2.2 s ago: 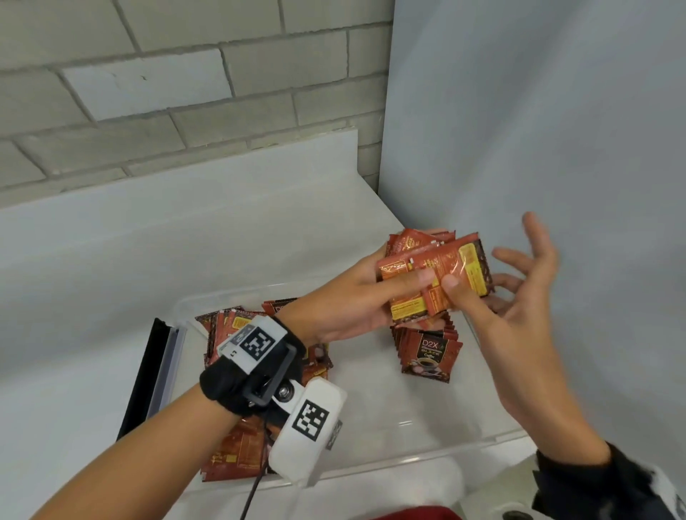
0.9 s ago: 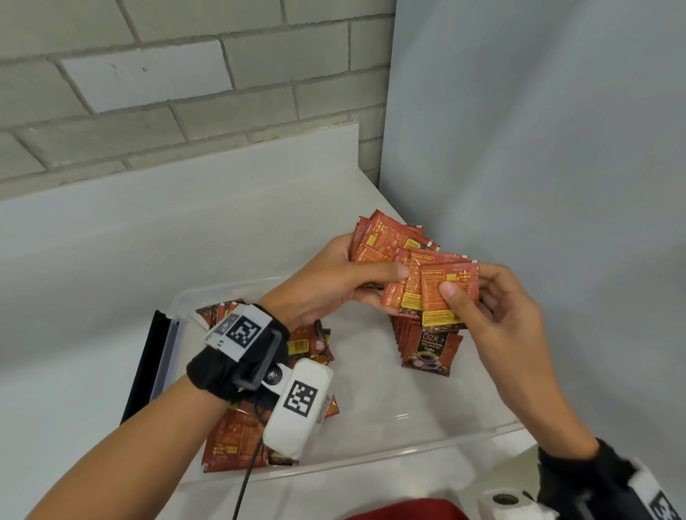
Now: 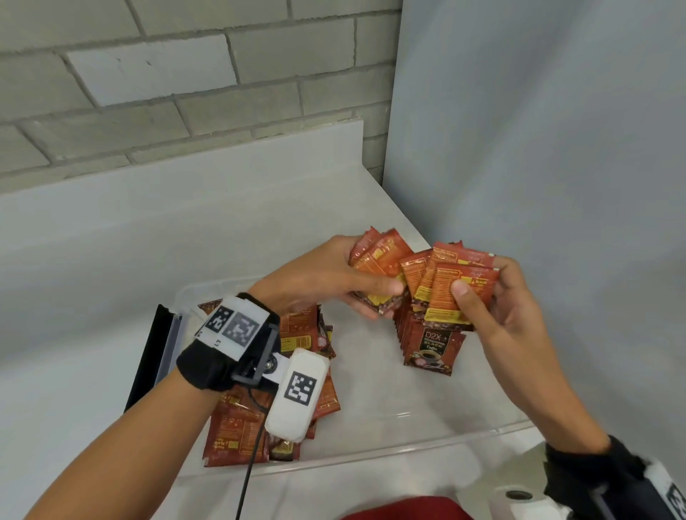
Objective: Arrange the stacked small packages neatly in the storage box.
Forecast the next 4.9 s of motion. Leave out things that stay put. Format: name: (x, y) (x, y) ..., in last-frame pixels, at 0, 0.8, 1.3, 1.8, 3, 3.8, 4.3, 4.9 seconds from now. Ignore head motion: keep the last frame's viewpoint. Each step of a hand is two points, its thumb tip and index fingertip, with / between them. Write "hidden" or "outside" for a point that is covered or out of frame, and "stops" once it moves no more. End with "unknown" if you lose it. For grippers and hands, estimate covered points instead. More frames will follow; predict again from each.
stack of red coffee sachets: (427, 279) (417, 289) (423, 286) (428, 279) (439, 288) (448, 282) (451, 301) (458, 306)
left hand: (403, 288)/(409, 270) (404, 291)/(416, 278) (401, 299)/(413, 274) (389, 250)/(417, 238) (447, 280)/(445, 252) (443, 329)/(464, 233) (451, 361)/(460, 237) (463, 362)/(496, 310)
right hand: (460, 286)/(461, 265) (446, 291)/(439, 264) (450, 292)/(440, 267) (457, 288)/(464, 255) (462, 283)/(433, 266) (468, 268)/(424, 255) (416, 320)/(416, 260) (416, 319)/(420, 281)

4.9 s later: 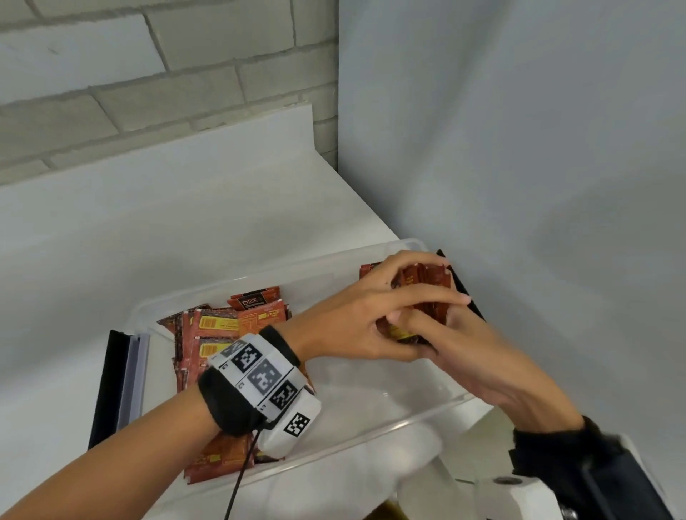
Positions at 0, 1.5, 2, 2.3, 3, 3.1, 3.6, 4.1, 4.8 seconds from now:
stack of red coffee sachets: (420, 292) (427, 300) (459, 293) (457, 288) (491, 286) (495, 286) (488, 286) (484, 286) (462, 287)
red coffee sachet: hidden hidden (415, 279) (422, 297) (419, 272) (407, 310) (413, 324) (413, 323) (413, 331)
left hand: (429, 344)/(455, 292) (422, 364)/(441, 235) (400, 282)/(398, 266) (401, 284)/(408, 283) (392, 289)/(408, 278) (381, 317)/(405, 316) (379, 336)/(386, 339) (405, 342)/(417, 338) (401, 249)/(401, 259)
right hand: (382, 310)/(383, 270) (411, 302)/(402, 280) (438, 274)/(430, 252) (439, 274)/(423, 252) (469, 267)/(477, 239) (481, 261)/(488, 238) (476, 261)/(477, 240) (482, 258)/(478, 240) (459, 272)/(451, 239)

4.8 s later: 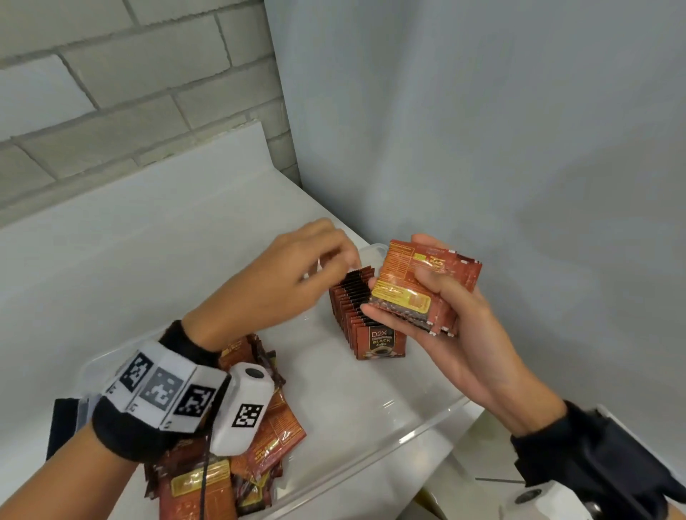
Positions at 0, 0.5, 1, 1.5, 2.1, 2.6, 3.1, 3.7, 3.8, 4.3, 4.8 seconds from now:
stack of red coffee sachets: (424, 287) (409, 312) (436, 299) (441, 298) (458, 286) (455, 286) (451, 287) (429, 296) (436, 300) (434, 299) (435, 293)
red coffee sachet: hidden (380, 272) (376, 294) (378, 292) (380, 345) (387, 350) (386, 352) (382, 356) stops
left hand: (354, 258)/(361, 268) (367, 284)/(368, 259) (349, 246)/(367, 238) (360, 271)/(355, 249) (377, 341)/(400, 338) (381, 352)/(393, 342) (384, 335)/(384, 341) (387, 286)/(389, 250) (383, 281)/(382, 245) (358, 281)/(375, 284) (374, 295)/(389, 266)
right hand: (418, 273)/(407, 238) (433, 255)/(373, 258) (400, 283)/(398, 252) (409, 294)/(413, 254) (443, 258)/(444, 234) (450, 255)/(441, 237) (462, 260)/(439, 232) (400, 278)/(392, 255) (407, 265)/(383, 257) (398, 285)/(387, 257) (397, 296)/(405, 251)

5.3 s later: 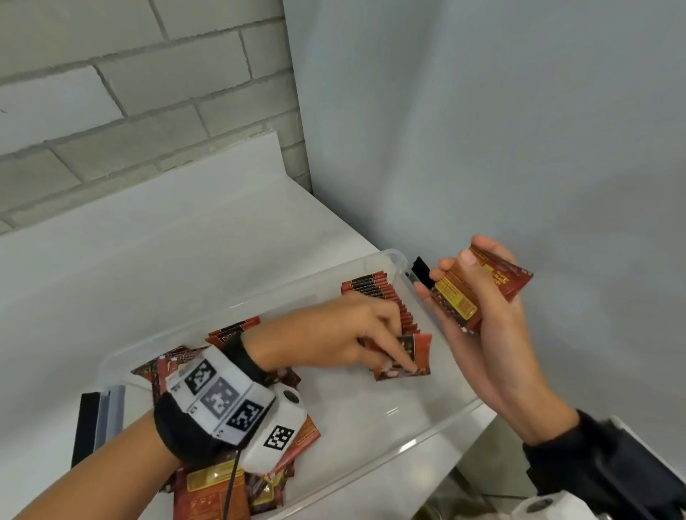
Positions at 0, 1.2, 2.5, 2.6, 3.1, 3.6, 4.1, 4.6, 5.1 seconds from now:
stack of red coffee sachets: (476, 286) (459, 289) (443, 298) (436, 300) (449, 308) (447, 303) (469, 289) stops
red coffee sachet: hidden hidden (394, 276) (392, 273) (401, 305) (391, 303) (399, 354) (407, 352) (410, 359)
left hand: (392, 366)/(417, 360) (395, 373)/(413, 359) (371, 245)/(377, 256) (372, 238)/(378, 250) (375, 258)/(394, 260) (376, 297)/(396, 285) (385, 355)/(411, 347) (423, 373)/(438, 336) (403, 376)/(427, 365)
right hand: (467, 258)/(470, 238) (459, 280)/(439, 237) (413, 296)/(404, 255) (449, 274)/(404, 253) (415, 289)/(408, 278) (428, 278)/(414, 261) (472, 252)/(456, 246) (469, 253)/(453, 249) (474, 252)/(448, 248)

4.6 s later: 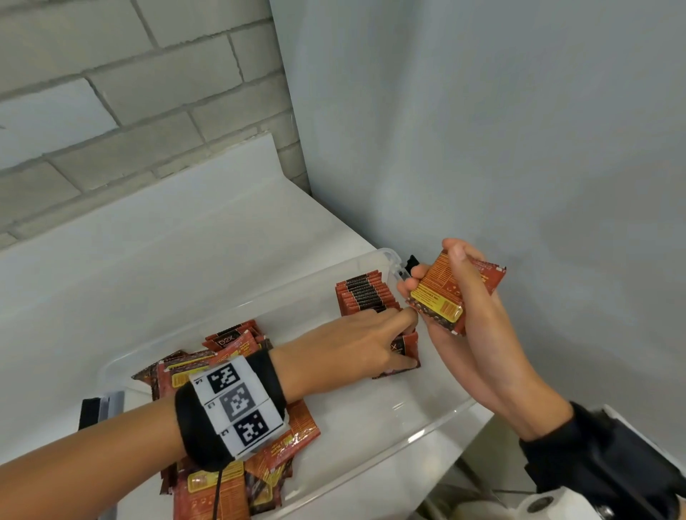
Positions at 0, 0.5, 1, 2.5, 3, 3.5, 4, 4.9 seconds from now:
stack of red coffee sachets: (453, 289) (452, 290) (453, 286) (428, 311) (457, 290) (456, 296) (451, 298) (446, 295)
red coffee sachet: (401, 352) (404, 359) (401, 366) (395, 367) (395, 367) hidden hidden hidden
red coffee sachet: hidden hidden hidden (364, 299) (366, 324) (413, 355) (404, 352) (398, 363)
left hand: (418, 372)/(433, 335) (399, 375)/(422, 364) (403, 373)/(427, 362) (329, 264)/(363, 275) (357, 324)/(379, 312) (403, 368)/(408, 367) (399, 352)/(415, 352) (383, 331)/(405, 328)
right hand: (455, 252)/(440, 248) (460, 250)/(436, 246) (459, 273)/(436, 231) (392, 296)/(379, 267) (432, 265)/(427, 238) (445, 255)/(430, 241) (439, 257)/(422, 243) (455, 271)/(419, 240)

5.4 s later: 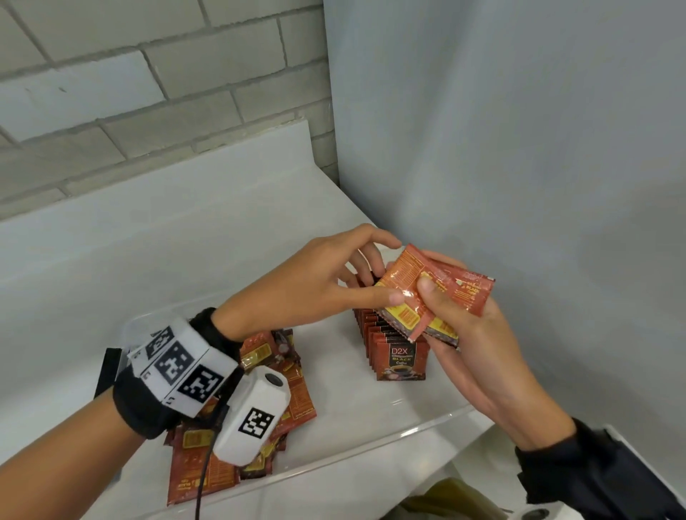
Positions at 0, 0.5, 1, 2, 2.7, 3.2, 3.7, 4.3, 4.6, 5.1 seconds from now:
stack of red coffee sachets: (459, 300) (435, 309) (439, 314) (467, 300) (465, 300) (457, 300) (421, 282) (392, 254) (380, 268) (400, 357)
red coffee sachet: (412, 292) (390, 310) (392, 297) (394, 382) (406, 357) (413, 357) (401, 362) (401, 362) (401, 362) hidden
left hand: (403, 294)/(405, 253) (384, 290)/(382, 286) (370, 245)/(385, 248) (381, 387)/(399, 390) (394, 352)/(428, 354) (407, 368)/(428, 368) (379, 272)/(400, 290) (362, 266)/(359, 266) (363, 287)/(351, 294) (346, 352)/(355, 315)
right hand: (424, 284)/(416, 256) (467, 256)/(392, 267) (411, 287)/(396, 269) (464, 265)/(457, 255) (463, 265)/(454, 258) (466, 270)/(449, 250) (428, 298)/(441, 288) (422, 288)/(410, 265) (420, 287)/(415, 286) (422, 366)/(426, 359)

